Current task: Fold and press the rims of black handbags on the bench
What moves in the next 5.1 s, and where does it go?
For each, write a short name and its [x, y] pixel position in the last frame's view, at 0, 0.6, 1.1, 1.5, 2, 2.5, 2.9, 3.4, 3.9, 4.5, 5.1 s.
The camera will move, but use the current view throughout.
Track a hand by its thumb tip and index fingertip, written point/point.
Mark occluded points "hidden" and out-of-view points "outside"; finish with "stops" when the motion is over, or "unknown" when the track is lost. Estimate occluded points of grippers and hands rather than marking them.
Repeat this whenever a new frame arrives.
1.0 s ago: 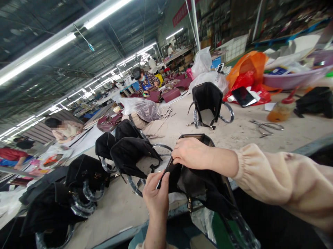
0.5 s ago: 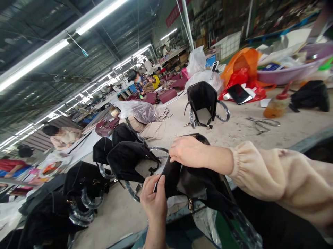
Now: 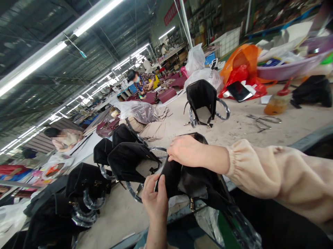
black handbag with plastic-wrapped handles: [194, 180] [194, 178] [189, 176] [189, 175] [188, 174] [188, 174] [187, 174] [188, 174] [187, 174] [188, 172] [185, 170]
left hand: [162, 177]/[163, 177] [162, 176]/[163, 176] [162, 165]/[162, 173] [162, 163]/[161, 173] [162, 163]/[162, 173] [162, 164]/[162, 173] [167, 150]/[165, 157] [168, 150]/[166, 158] [171, 146]/[170, 147] [171, 143]/[170, 149] [171, 139]/[169, 145]
right hand: [169, 158]/[174, 157] [169, 158]/[172, 158] [174, 154]/[169, 148] [174, 145]/[170, 141] [173, 144]/[171, 142] [172, 143]/[173, 143] [175, 142]/[174, 140] [175, 141]/[173, 138] [174, 140]/[174, 139] [178, 135]/[178, 135] [182, 135]/[176, 126]

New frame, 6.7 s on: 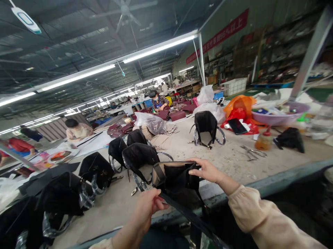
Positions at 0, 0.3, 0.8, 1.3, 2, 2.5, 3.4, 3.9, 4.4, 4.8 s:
black handbag with plastic-wrapped handles: [178, 187] [178, 186] [185, 183] [182, 180] [180, 181] [178, 180] [175, 177] stops
left hand: [161, 190]/[165, 197] [155, 188]/[150, 205] [190, 177]/[181, 175] [173, 168]/[169, 176] [171, 168]/[168, 176] [170, 167]/[167, 175] [169, 162]/[167, 168] stops
right hand: [190, 171]/[186, 163] [188, 169]/[186, 167] [189, 166]/[184, 164] [187, 164]/[183, 165] [186, 162]/[184, 167] [185, 162]/[183, 166] [180, 161]/[187, 165] [179, 160]/[186, 164] [175, 164]/[174, 159] [173, 161]/[179, 164]

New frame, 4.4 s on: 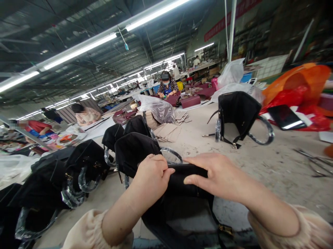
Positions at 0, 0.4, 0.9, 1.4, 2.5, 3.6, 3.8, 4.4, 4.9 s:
black handbag with plastic-wrapped handles: [181, 199] [183, 200] [188, 195] [206, 187] [201, 195] [213, 202] [215, 202] [214, 200] [214, 199]
left hand: [172, 169]/[168, 176] [173, 169]/[169, 176] [168, 172]/[165, 182] [182, 161]/[175, 173] [179, 163]/[172, 175] [188, 176]/[182, 172] [184, 166]/[181, 172] [185, 162]/[179, 171] [185, 161]/[177, 171]
right hand: [186, 177]/[185, 165] [182, 169]/[191, 173] [194, 166]/[205, 171] [212, 162]/[226, 169] [197, 165]/[205, 168] [201, 162]/[205, 167] [203, 163]/[208, 169] [206, 165]/[211, 171] [203, 163]/[209, 169]

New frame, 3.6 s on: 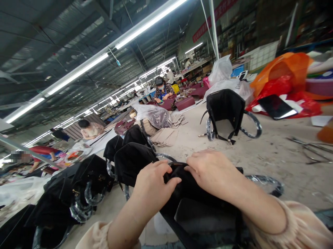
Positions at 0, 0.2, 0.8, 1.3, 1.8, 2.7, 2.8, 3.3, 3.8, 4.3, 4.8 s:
black handbag with plastic-wrapped handles: [200, 202] [202, 202] [201, 200] [201, 199] [202, 203] [210, 205] [210, 205] [210, 206] [208, 204] stops
left hand: [176, 180]/[172, 177] [173, 170]/[171, 177] [174, 166]/[169, 176] [174, 166]/[167, 176] [173, 166]/[168, 177] [171, 182]/[172, 158] [173, 182]/[176, 163] [174, 170]/[173, 176] [174, 167]/[172, 174] stops
right hand: [188, 165]/[192, 169] [190, 166]/[195, 170] [192, 167]/[198, 172] [190, 166]/[197, 170] [180, 168]/[189, 169] [187, 164]/[193, 168] [187, 164]/[193, 168] [186, 166]/[192, 169] [186, 166]/[193, 170] [184, 165]/[187, 169] [183, 164]/[188, 169]

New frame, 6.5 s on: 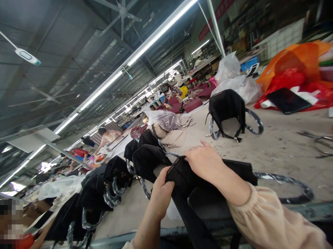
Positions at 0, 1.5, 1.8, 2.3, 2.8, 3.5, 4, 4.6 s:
left hand: [173, 185]/[176, 170] [179, 168]/[176, 162] [179, 166]/[180, 163] [178, 164]/[181, 165] [177, 164]/[179, 168] [180, 163]/[184, 165] [178, 163]/[180, 168] [179, 174]/[178, 177]
right hand: [188, 157]/[189, 161] [183, 158]/[186, 161] [183, 157]/[186, 161] [183, 157]/[187, 161] [182, 158]/[184, 162] [184, 157]/[184, 159] [183, 160]/[182, 163] [181, 157]/[184, 161]

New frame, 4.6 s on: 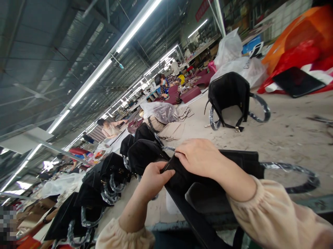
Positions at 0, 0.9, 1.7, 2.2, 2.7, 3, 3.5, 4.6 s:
black handbag with plastic-wrapped handles: [209, 180] [208, 184] [209, 187] [209, 188] [208, 190] stops
left hand: [177, 172]/[176, 175] [168, 169]/[171, 178] [166, 170]/[168, 179] [168, 169]/[171, 176] [169, 179]/[158, 190] [161, 177]/[154, 191] [159, 175]/[154, 189] [162, 171]/[157, 183]
right hand: [178, 153]/[181, 157] [174, 162]/[174, 157] [170, 161]/[175, 161] [171, 164]/[171, 163] [168, 164]/[171, 166] [167, 166]/[170, 166] [166, 166]/[170, 168] [168, 166]/[170, 169]

